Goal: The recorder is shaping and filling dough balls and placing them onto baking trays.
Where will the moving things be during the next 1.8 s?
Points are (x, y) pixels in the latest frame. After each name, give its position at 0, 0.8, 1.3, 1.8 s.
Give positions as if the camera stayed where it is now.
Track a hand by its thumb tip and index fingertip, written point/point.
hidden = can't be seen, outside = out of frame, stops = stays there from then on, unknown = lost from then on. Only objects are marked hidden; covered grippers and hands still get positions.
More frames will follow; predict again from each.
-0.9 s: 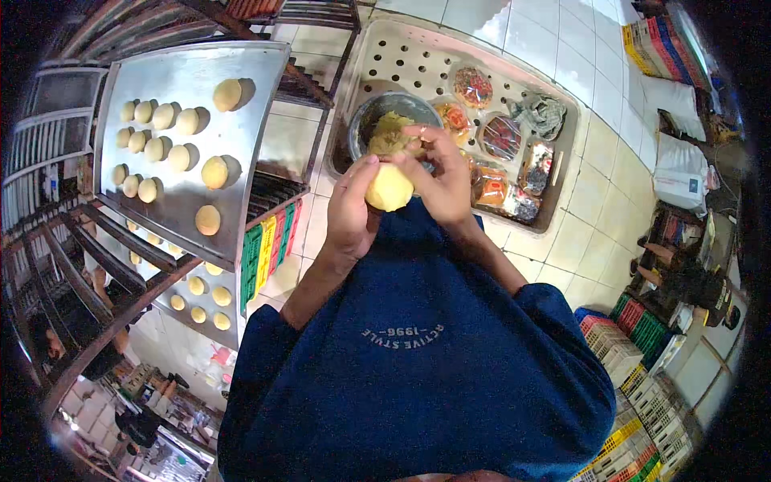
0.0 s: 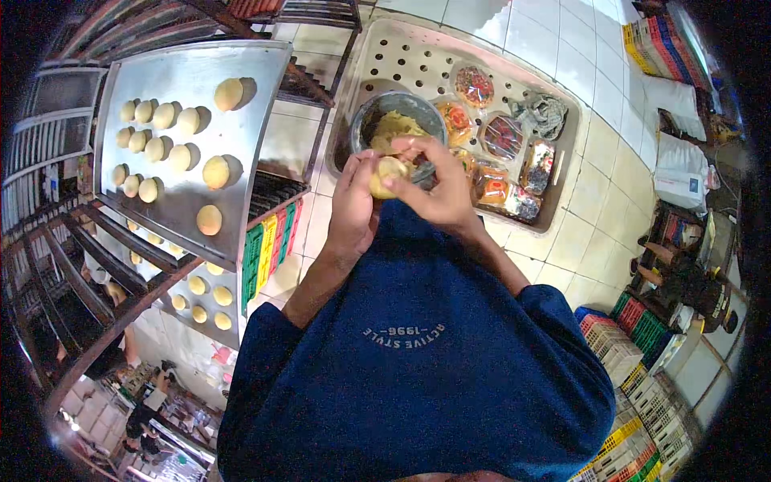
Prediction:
right hand: (395, 172)/(400, 143) (401, 155)/(406, 137) (383, 177)/(397, 140) (392, 158)/(407, 133)

